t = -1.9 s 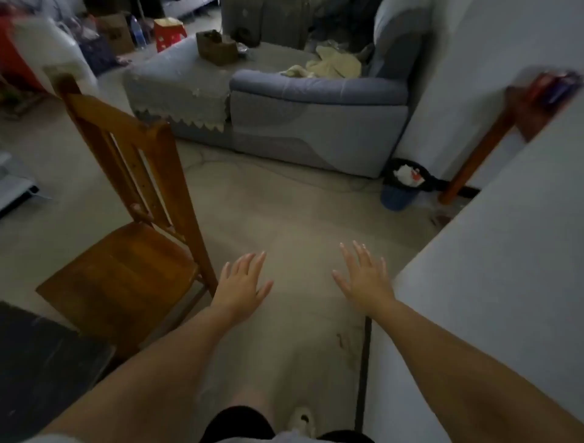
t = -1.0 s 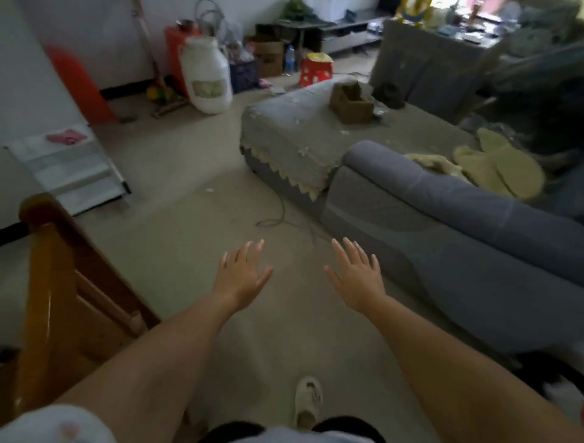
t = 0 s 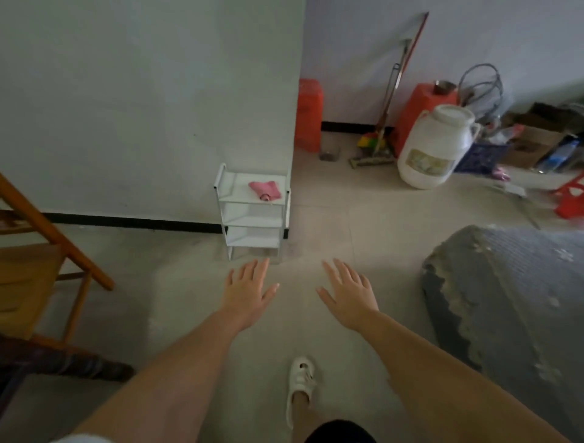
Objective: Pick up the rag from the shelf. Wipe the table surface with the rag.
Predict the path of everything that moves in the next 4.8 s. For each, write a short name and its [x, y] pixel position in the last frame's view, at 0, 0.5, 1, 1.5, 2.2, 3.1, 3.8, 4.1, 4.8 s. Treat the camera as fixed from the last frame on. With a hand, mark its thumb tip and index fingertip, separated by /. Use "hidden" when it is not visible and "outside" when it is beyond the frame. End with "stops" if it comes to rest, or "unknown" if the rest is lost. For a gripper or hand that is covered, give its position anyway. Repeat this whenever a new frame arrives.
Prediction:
pink rag: [266, 190] [266, 190] [266, 190] [264, 187] [222, 165] outside hidden hidden hidden
left hand: [278, 281]/[264, 253] [239, 191]/[231, 186] [243, 184]/[241, 182] [244, 194]/[241, 190] [203, 182]/[183, 189] outside unknown
right hand: [319, 284]/[325, 257] [274, 191]/[278, 178] [258, 183]/[266, 177] [268, 188]/[264, 182] [236, 168]/[216, 163] outside unknown

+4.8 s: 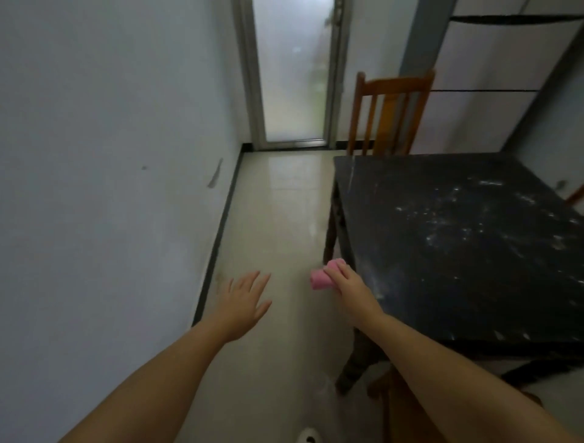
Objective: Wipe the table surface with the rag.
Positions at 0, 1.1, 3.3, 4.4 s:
pink rag: [327, 275] [504, 252] outside outside
left hand: [268, 299]/[267, 268] [450, 208]/[466, 212] [512, 219]/[520, 221] [508, 211]/[520, 214]
right hand: [333, 286]/[325, 278] [503, 264]/[514, 249] outside outside

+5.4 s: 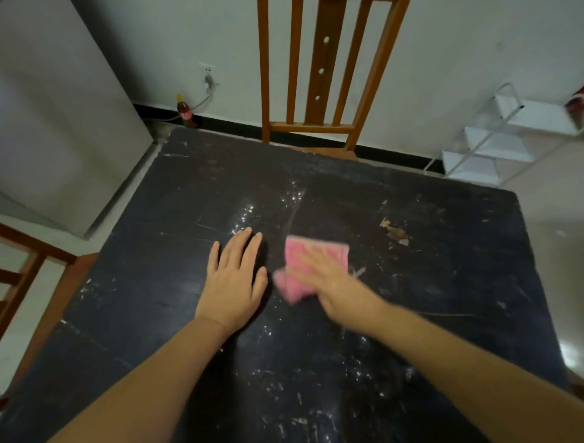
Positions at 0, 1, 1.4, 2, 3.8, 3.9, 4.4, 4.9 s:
pink rag: [308, 266] [276, 151] [255, 319] [187, 294] hidden outside [175, 411] [232, 286]
left hand: [261, 266]/[257, 235] [182, 260]/[179, 231] [174, 262]/[181, 236] [108, 245]/[108, 225] [44, 275]/[94, 277] [88, 285]/[103, 277] [115, 306]/[117, 279] [161, 295]/[160, 269]
right hand: [317, 286]/[288, 269] [294, 154]/[274, 136] [262, 196]/[258, 208] [203, 308]/[160, 302] unknown

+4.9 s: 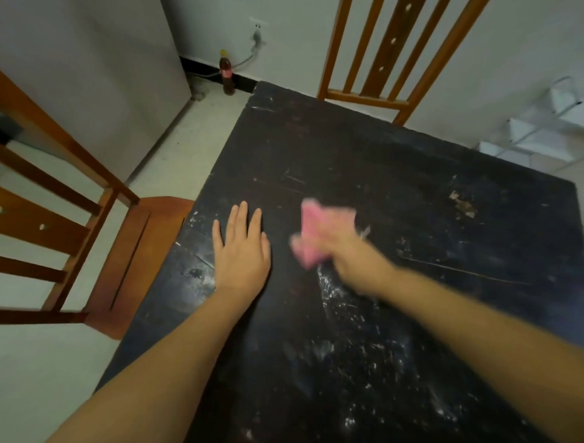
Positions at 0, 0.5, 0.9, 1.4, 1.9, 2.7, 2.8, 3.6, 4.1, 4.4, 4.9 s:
pink rag: [320, 233] [347, 193] [326, 280] [360, 248] [411, 201] [404, 372] [432, 325] [517, 246] outside outside outside
left hand: [261, 232]/[253, 211] [265, 230]/[254, 205] [265, 231]/[254, 206] [266, 231]/[255, 206] [265, 231]/[255, 207] [375, 255]/[368, 229] [374, 257]/[367, 230] [373, 257]/[366, 231] [374, 257]/[368, 231] [375, 257]/[368, 232] [477, 330]/[480, 303]
right hand: [299, 237]/[306, 219] [363, 204]/[345, 175] [329, 293]/[311, 270] [362, 258]/[349, 257] [415, 212]/[400, 220] [422, 385]/[390, 384] [436, 325]/[416, 322] [524, 266]/[503, 246] outside/[576, 330] outside/[456, 417] outside

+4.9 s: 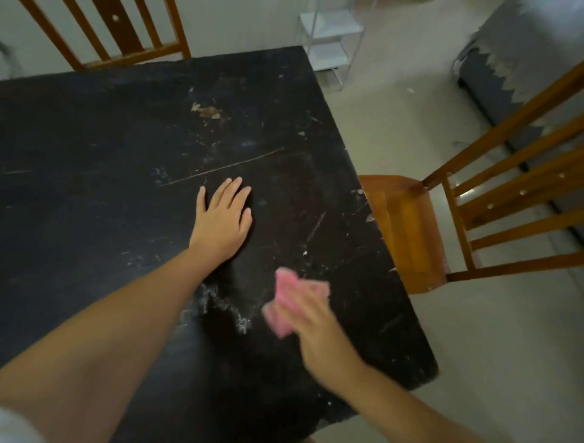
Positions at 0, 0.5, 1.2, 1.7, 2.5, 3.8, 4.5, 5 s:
pink rag: [291, 301] [290, 327] [348, 342] [268, 366] [215, 313] [132, 436] outside outside
left hand: [247, 207]/[245, 184] [245, 213]/[241, 192] [128, 401]/[118, 365] [86, 420]/[73, 385] [79, 430]/[68, 390] [80, 425]/[62, 390] outside outside
right hand: [272, 321]/[261, 297] [296, 338]/[267, 318] [343, 346]/[342, 354] [275, 367]/[274, 386] [209, 308]/[219, 330] outside outside outside

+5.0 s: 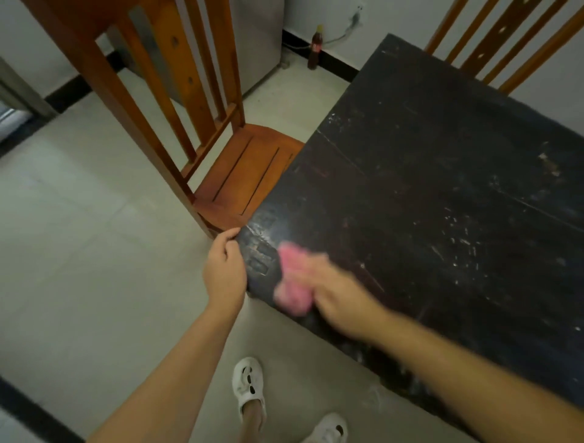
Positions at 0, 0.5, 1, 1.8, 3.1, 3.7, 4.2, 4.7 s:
pink rag: [295, 279] [279, 290] [327, 318] [423, 327] [573, 420] [565, 404] [455, 241] [472, 240]
left hand: [230, 241]/[240, 228] [222, 232]/[243, 231] [296, 241]/[290, 221] [357, 288]/[347, 263] [369, 295]/[364, 266] [369, 295]/[362, 266] [375, 295]/[360, 264] [377, 297]/[362, 263]
right hand: [307, 273]/[290, 277] [280, 307]/[266, 285] [325, 332]/[311, 307] [450, 346]/[417, 326] outside/[570, 409] [547, 407]/[542, 399] [454, 257]/[443, 230] [494, 259]/[476, 235]

